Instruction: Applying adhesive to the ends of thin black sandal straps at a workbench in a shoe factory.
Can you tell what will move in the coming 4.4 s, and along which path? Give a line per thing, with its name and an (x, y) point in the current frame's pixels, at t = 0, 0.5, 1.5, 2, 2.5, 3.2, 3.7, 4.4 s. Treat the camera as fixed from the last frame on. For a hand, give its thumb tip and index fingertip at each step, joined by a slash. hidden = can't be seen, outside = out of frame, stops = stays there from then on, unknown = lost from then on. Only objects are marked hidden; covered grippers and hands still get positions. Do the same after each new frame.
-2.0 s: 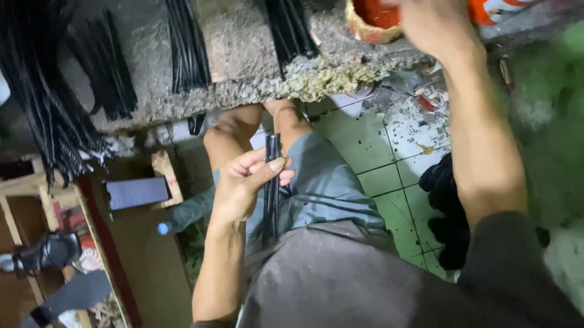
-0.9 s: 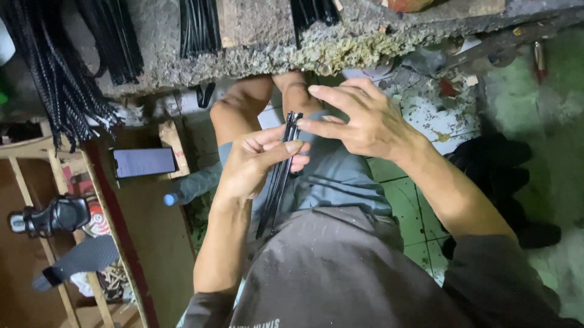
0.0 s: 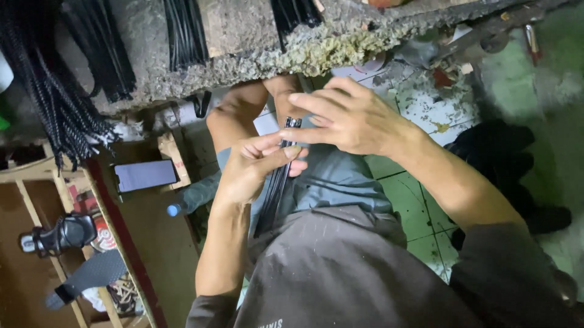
bunch of thin black straps: (278, 177) (266, 142) hidden hidden hidden hidden hidden hidden
bunch of thin black straps: hidden hidden hidden hidden hidden hidden (274, 39) (272, 122)
left hand: (294, 152)/(296, 134) (260, 114)/(251, 97) (129, 41)/(137, 67) (127, 44)/(136, 66) (116, 44)/(130, 69) (176, 39)/(173, 47) (232, 91)/(239, 99) (263, 109)/(266, 100)
right hand: (317, 110)/(286, 131) (280, 166)/(294, 109) unknown

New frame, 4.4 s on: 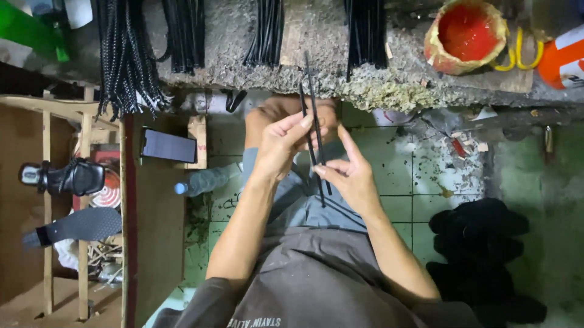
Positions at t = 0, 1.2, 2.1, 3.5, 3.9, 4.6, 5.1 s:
bunch of thin black straps: (313, 132) (341, 148) (319, 140) (318, 179) (314, 181) (309, 194) (306, 196)
left hand: (312, 118)/(315, 111) (289, 102)/(288, 101) (307, 151)/(307, 149) (339, 155)/(339, 163) (336, 156)/(341, 146) (335, 166)/(340, 155) (335, 164)/(336, 152)
right hand: (318, 168)/(342, 126) (346, 130)/(376, 91) (321, 108)/(348, 75) (480, 19)/(487, 6) (420, 116)/(416, 115) (372, 131)/(345, 135) (370, 136)/(335, 139)

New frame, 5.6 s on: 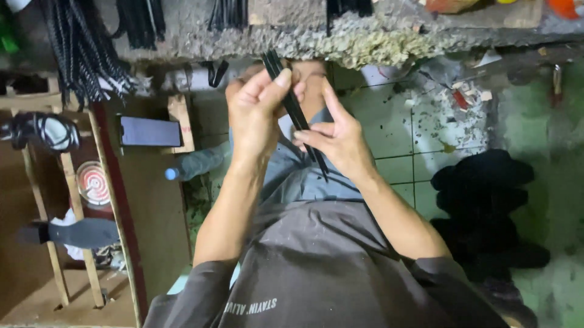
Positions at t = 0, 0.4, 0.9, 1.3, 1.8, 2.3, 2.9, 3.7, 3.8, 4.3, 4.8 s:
bunch of thin black straps: (295, 111) (279, 104) (275, 105) (273, 127) (307, 126) (299, 142) (300, 146) (284, 162) (285, 162) (280, 158) (277, 155)
left hand: (288, 75)/(293, 79) (264, 69)/(266, 59) (257, 68)/(258, 56) (298, 146)/(303, 113) (314, 135)/(316, 131) (308, 126)/(314, 134) (312, 130)/(319, 134) (303, 134)/(306, 124) (306, 133)/(309, 122) (296, 128)/(301, 117) (290, 125)/(291, 110)
right hand: (297, 134)/(326, 83) (302, 142)/(312, 93) (292, 149)/(299, 102) (313, 139)/(295, 91) (301, 121)/(331, 70) (298, 107)/(321, 47) (306, 110)/(355, 38) (341, 101)/(322, 110) (330, 108)/(308, 115) (347, 99)/(325, 104) (328, 103)/(312, 97)

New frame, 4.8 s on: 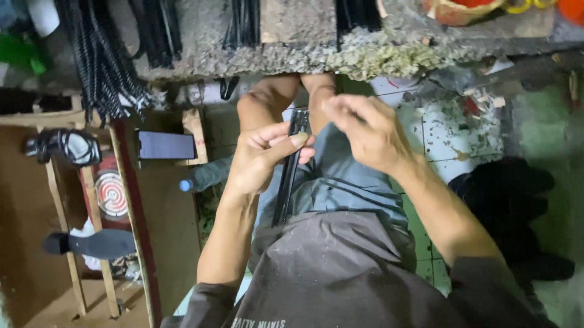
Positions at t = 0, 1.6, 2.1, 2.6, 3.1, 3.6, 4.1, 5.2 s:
single thin black strap: hidden hidden hidden hidden hidden outside outside (343, 15)
left hand: (301, 139)/(302, 124) (184, 4)/(190, 27) (183, 5)/(187, 30) (180, 8)/(188, 29) (188, 9)/(196, 31) (306, 26)/(308, 11) outside (314, 106)/(312, 101)

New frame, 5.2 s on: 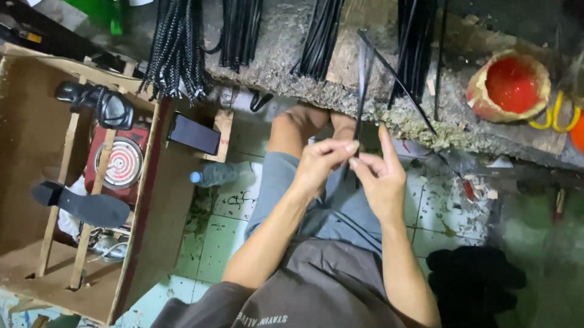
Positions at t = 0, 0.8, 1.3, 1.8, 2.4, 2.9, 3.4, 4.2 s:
bunch of thin black straps: (360, 109) (350, 186) (349, 194) (369, 187) (365, 183) (356, 144) (354, 167) (376, 184)
left hand: (355, 147)/(353, 142) (364, 168)/(366, 163) (366, 175)/(369, 171) (227, 24)/(223, 28) (230, 10)/(229, 1) (342, 159)/(344, 160) (356, 161)/(356, 157) (272, 28)/(270, 40)
right hand: (355, 159)/(384, 126) (373, 161)/(411, 118) (364, 155)/(395, 117) (383, 167)/(415, 137) (375, 164)/(400, 135) (379, 118)/(417, 88) (369, 144)/(402, 111) (396, 159)/(441, 133)

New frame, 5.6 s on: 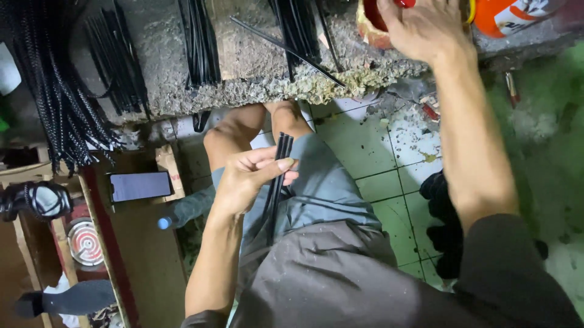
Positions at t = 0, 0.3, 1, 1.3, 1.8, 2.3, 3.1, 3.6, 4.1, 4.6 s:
bunch of thin black straps: (276, 187) (275, 190) (279, 200) (273, 201) (277, 183) (264, 150) (264, 153) (248, 149) (266, 164) (265, 158)
left hand: (290, 164)/(296, 162) (289, 160)/(293, 153) (296, 171)/(298, 156) (288, 171)/(290, 155) (281, 155)/(282, 144) (249, 126)/(246, 113) (247, 126)/(246, 112) (230, 129)/(228, 120) (251, 132)/(246, 125) (251, 128)/(251, 117)

